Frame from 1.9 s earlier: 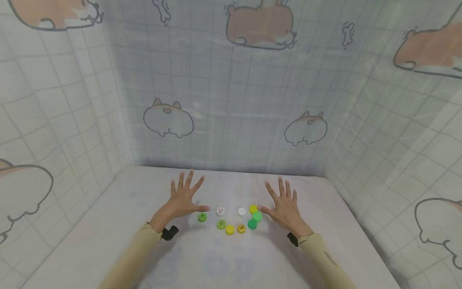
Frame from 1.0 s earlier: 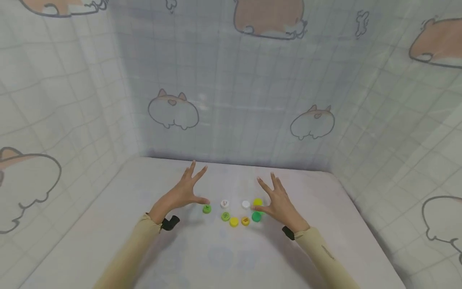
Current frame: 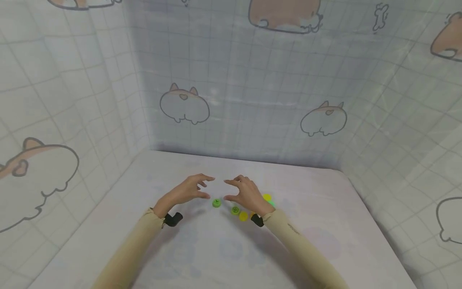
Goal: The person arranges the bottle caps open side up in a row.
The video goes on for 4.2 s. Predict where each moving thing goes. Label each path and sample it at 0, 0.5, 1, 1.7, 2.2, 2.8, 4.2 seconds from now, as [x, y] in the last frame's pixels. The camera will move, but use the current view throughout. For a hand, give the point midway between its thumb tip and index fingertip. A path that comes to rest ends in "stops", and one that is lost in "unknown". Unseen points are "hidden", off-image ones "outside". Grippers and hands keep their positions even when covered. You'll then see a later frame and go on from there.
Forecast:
green bottle cap: [217, 203] [217, 203] [217, 203] [216, 201] [217, 202] [218, 201] [226, 200]
left hand: [205, 189] [206, 195] [208, 199] [209, 205] [210, 206] [211, 205] [218, 205]
right hand: [218, 192] [213, 195] [212, 200] [211, 204] [211, 206] [212, 204] [219, 203]

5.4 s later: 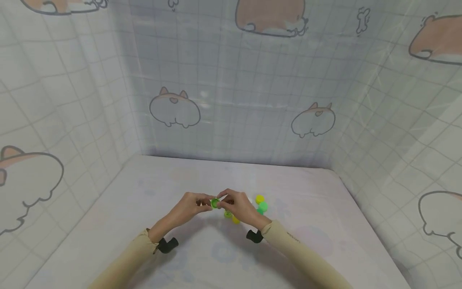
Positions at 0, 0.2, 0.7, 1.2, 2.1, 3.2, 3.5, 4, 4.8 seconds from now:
green bottle cap: [215, 203] [215, 202] [217, 206] [216, 210] [222, 233] stops
left hand: [207, 206] [208, 206] [209, 211] [208, 215] [213, 237] [214, 235] [214, 233] [219, 209] [221, 200]
right hand: [211, 204] [211, 204] [211, 211] [210, 214] [216, 236] [216, 234] [218, 232] [228, 209] [239, 198]

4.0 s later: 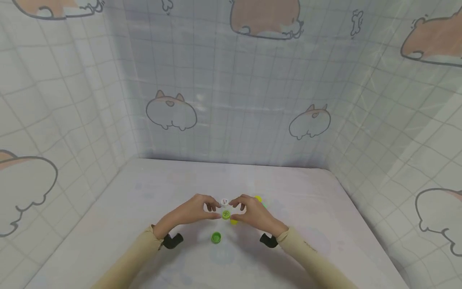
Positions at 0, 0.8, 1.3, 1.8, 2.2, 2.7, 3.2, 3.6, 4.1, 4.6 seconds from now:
light green bottle cap: [226, 214] [226, 214] [226, 214] [226, 214] [226, 214] [226, 213] [228, 215] [228, 212] [225, 208] [227, 205]
left hand: [214, 215] [216, 206] [215, 207] [216, 209] [216, 215] [218, 218] [219, 219] [220, 216] [219, 212] [220, 209]
right hand: [223, 215] [235, 203] [235, 203] [227, 206] [223, 215] [221, 219] [222, 220] [221, 216] [221, 210] [222, 207]

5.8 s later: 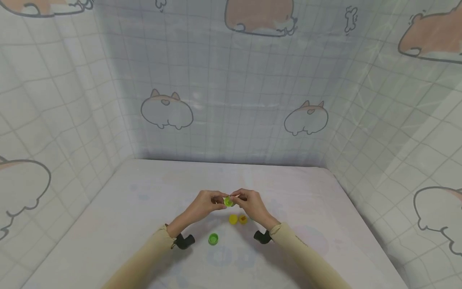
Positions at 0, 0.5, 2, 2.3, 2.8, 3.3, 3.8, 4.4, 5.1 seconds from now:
light green bottle cap: [228, 201] [227, 202] [232, 217] [229, 225] [226, 234] stops
left hand: [221, 204] [220, 206] [223, 224] [220, 231] [218, 239] stops
right hand: [224, 199] [222, 205] [226, 222] [224, 230] [221, 238] stops

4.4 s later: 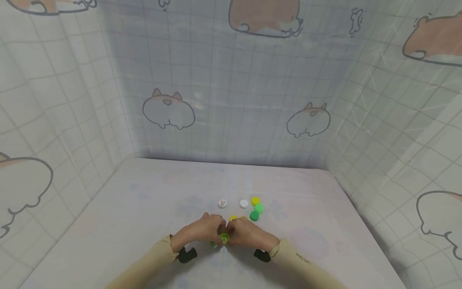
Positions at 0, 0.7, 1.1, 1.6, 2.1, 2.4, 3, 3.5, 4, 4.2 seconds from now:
left hand: [216, 244] [219, 243] [214, 232] [209, 219] [207, 206] [209, 202] [213, 203] [217, 208] stops
right hand: [219, 242] [219, 241] [222, 231] [226, 218] [224, 205] [221, 201] [215, 202] [219, 206] stops

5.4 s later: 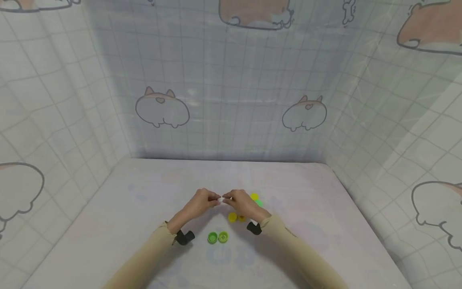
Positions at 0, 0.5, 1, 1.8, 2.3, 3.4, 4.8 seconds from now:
white bottle cap with printed logo: [222, 200] [222, 198] [222, 198] [223, 197] [223, 199] [234, 218] [233, 237]
left hand: [214, 203] [214, 200] [215, 201] [216, 202] [216, 203] [226, 224] [224, 244]
right hand: [216, 201] [216, 200] [217, 198] [217, 201] [218, 202] [230, 223] [228, 241]

